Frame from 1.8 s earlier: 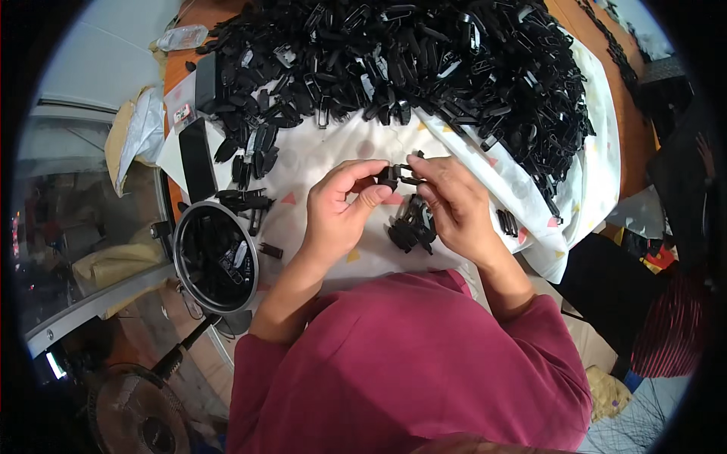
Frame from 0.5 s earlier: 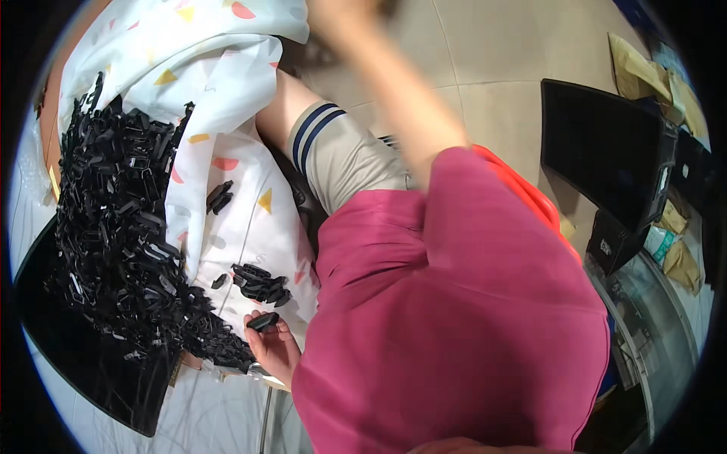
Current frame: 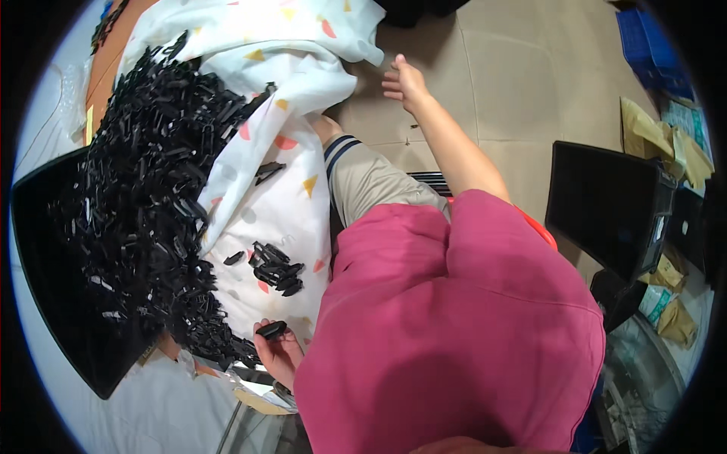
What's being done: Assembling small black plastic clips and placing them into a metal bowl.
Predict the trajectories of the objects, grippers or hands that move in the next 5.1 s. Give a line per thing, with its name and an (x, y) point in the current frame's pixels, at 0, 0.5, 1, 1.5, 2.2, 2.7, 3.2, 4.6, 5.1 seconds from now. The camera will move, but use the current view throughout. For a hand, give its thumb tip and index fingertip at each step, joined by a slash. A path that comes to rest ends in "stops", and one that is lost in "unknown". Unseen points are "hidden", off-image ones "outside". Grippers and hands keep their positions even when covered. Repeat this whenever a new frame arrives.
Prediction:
black plastic clip: (271, 329) (280, 349) hidden hidden hidden hidden hidden hidden hidden
black plastic clip frame: (233, 258) (233, 258) (231, 258) (210, 324) (204, 325) (210, 349) (226, 344) hidden hidden
black plastic clip frame: hidden hidden hidden hidden hidden hidden hidden (203, 335) (220, 327)
left hand: (254, 344)/(255, 329) (260, 348)/(259, 341) (238, 320)/(235, 321) (221, 344)/(215, 332) (235, 335)/(220, 339) (229, 343)/(214, 345) (230, 349)/(220, 334) (237, 336)/(226, 326) (238, 339)/(219, 340)
right hand: (389, 58)/(385, 65) (228, 250)/(209, 253) (239, 250)/(228, 247) (224, 316)/(205, 313) (214, 322)/(208, 313) (221, 331)/(202, 343) (242, 333)/(226, 334) (206, 340)/(190, 326) (230, 325)/(208, 327)

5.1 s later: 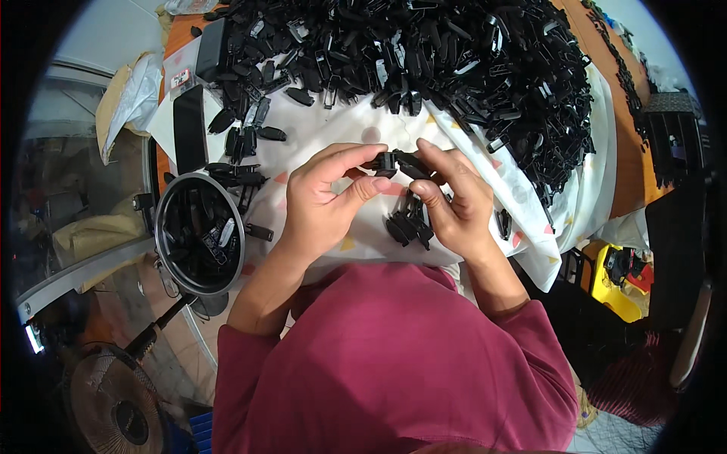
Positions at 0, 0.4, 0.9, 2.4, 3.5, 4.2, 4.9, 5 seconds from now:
black plastic clip frame: (413, 166) (430, 146) (412, 179) hidden hidden hidden hidden hidden
black plastic clip shell: hidden hidden hidden (337, 155) (389, 174) (399, 191) hidden hidden
black plastic clip frame: hidden hidden hidden (426, 167) (413, 178) (412, 196) hidden hidden
black plastic clip shell: (300, 96) (300, 96) (300, 96) (300, 96) (300, 96) (300, 96) (320, 111) (327, 121)
left hand: (381, 183)/(380, 147) (385, 177)/(375, 140) (395, 182)/(395, 145) (341, 167)/(338, 144) (391, 186)/(385, 159) (387, 189)/(393, 174) (310, 114)/(310, 105) (319, 126)/(316, 118)
right hand: (413, 182)/(420, 146) (429, 166)/(422, 138) (408, 192)/(410, 163) (438, 161)/(432, 149) (415, 192)/(414, 158) (398, 209)/(402, 179) (430, 154)/(433, 151) (426, 155)/(428, 156)

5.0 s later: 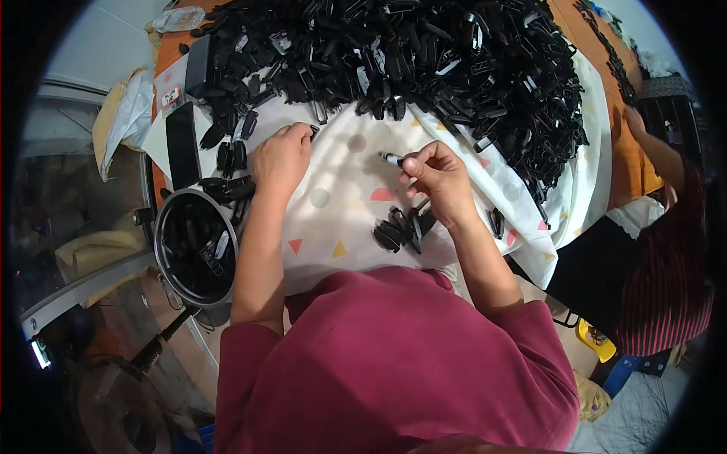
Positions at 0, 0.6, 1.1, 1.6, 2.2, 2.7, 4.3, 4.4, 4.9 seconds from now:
black plastic clip shell: (312, 132) (371, 163) (388, 163) (390, 156) (329, 221) hidden hidden hidden hidden
black plastic clip frame: (396, 160) (398, 157) (413, 164) hidden hidden hidden hidden hidden hidden
left hand: (306, 136)/(303, 128) (372, 172)/(369, 145) (384, 179)/(378, 143) (392, 168)/(384, 136) (325, 215)/(327, 195) (237, 184)/(231, 145) (333, 106)/(312, 96) (342, 127)/(327, 116) (322, 221)/(322, 204)
right hand: (411, 158)/(414, 159) (406, 172)/(400, 146) (420, 179)/(419, 150) (399, 186)/(399, 166) (380, 226)/(382, 194) (413, 228)/(388, 205) (392, 134)/(397, 99) (396, 155)/(400, 119) (375, 222)/(367, 213)

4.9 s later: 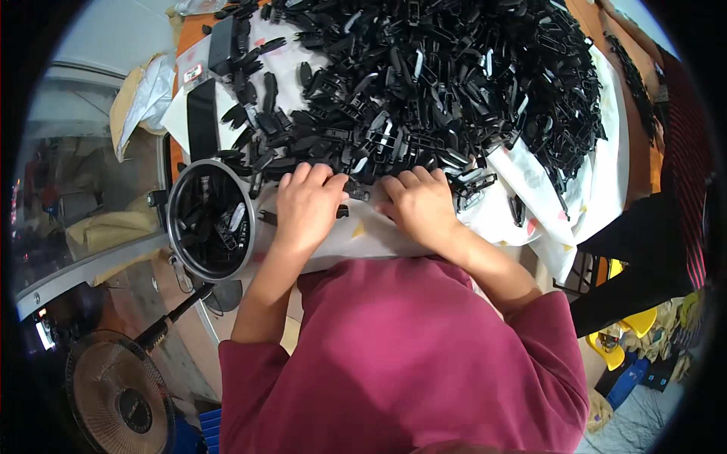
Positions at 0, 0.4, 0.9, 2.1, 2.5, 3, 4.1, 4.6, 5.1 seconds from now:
black plastic clip shell: hidden (358, 174) (377, 189) (383, 208) hidden hidden hidden hidden hidden
black plastic clip frame: hidden (409, 164) (402, 176) (397, 210) hidden hidden hidden hidden hidden
left hand: (342, 197)/(342, 180) (365, 191)/(356, 167) (380, 205)/(376, 174) (375, 212)/(383, 193) (334, 200)/(335, 191) (376, 195)/(376, 179) (333, 193)/(334, 185) (313, 173)/(311, 163) (334, 162)/(323, 161)
right hand: (394, 202)/(387, 191) (406, 172)/(406, 133) (403, 196)/(399, 165) (388, 222)/(393, 202) (403, 198)/(405, 188) (424, 172)/(433, 133) (407, 202)/(410, 185) (415, 199)/(418, 191) (406, 154)/(396, 142)

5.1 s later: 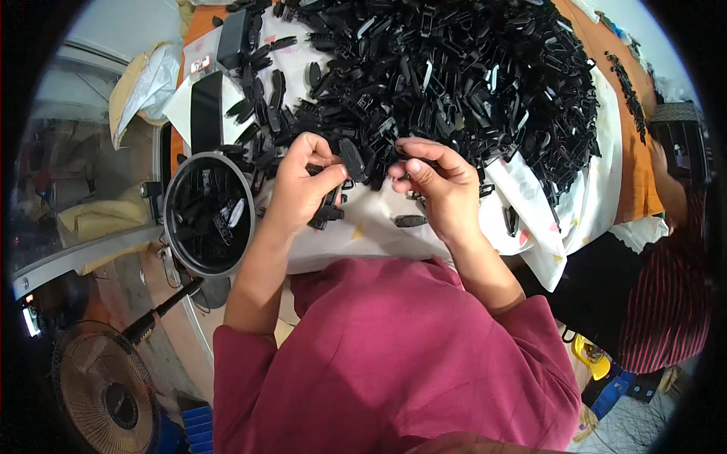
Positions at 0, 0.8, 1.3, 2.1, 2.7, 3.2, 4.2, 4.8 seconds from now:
black plastic clip shell: (351, 159) (389, 169) (384, 173) (196, 216) hidden hidden hidden hidden
black plastic clip frame: (413, 166) (409, 171) (401, 178) hidden hidden hidden hidden hidden
black plastic clip: hidden hidden hidden hidden hidden (308, 158) (380, 179) hidden
left hand: (340, 164)/(329, 162) (391, 190)/(378, 168) (383, 183)/(380, 156) (208, 204)/(199, 193) (269, 164)/(263, 159) (314, 165)/(310, 144) (385, 191)/(382, 163) (305, 158)/(313, 153)
right hand: (413, 161)/(404, 148) (410, 187)/(411, 159) (408, 193)/(403, 168) (411, 228)/(408, 199) (407, 210)/(425, 205) (427, 156)/(429, 138) (393, 184)/(398, 173) (379, 178)/(386, 153)

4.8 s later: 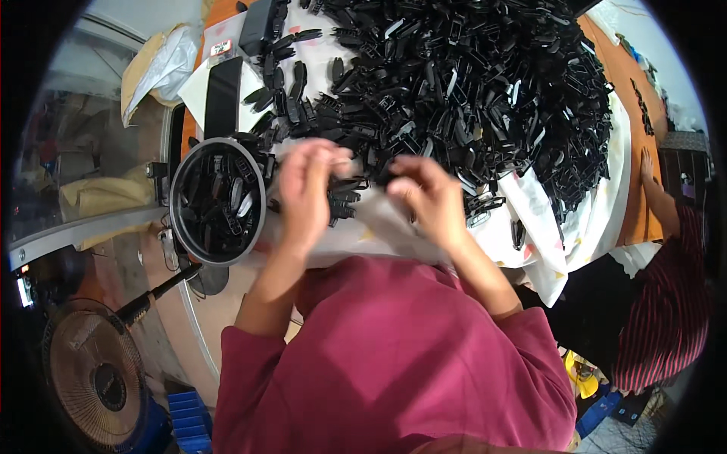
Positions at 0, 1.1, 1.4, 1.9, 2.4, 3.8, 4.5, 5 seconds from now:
black plastic clip: hidden (411, 148) (416, 165) (413, 178) (414, 187) hidden hidden hidden
black plastic clip shell: hidden hidden hidden hidden hidden hidden (396, 145) (406, 162)
black plastic clip frame: hidden hidden hidden hidden hidden (455, 147) (422, 155) (425, 171)
left hand: (324, 153)/(333, 148) (399, 184)/(396, 160) (409, 181)/(408, 145) (400, 191)/(408, 158) (409, 198)/(414, 167) (329, 148)/(319, 137) (396, 159)/(392, 131) (403, 174)/(397, 150)
right hand: (397, 181)/(406, 157) (430, 159)/(430, 139) (426, 184)/(433, 154) (433, 198)/(432, 173) (426, 206)/(430, 183) (449, 152)/(452, 133) (420, 173)/(423, 142) (434, 187)/(431, 157)

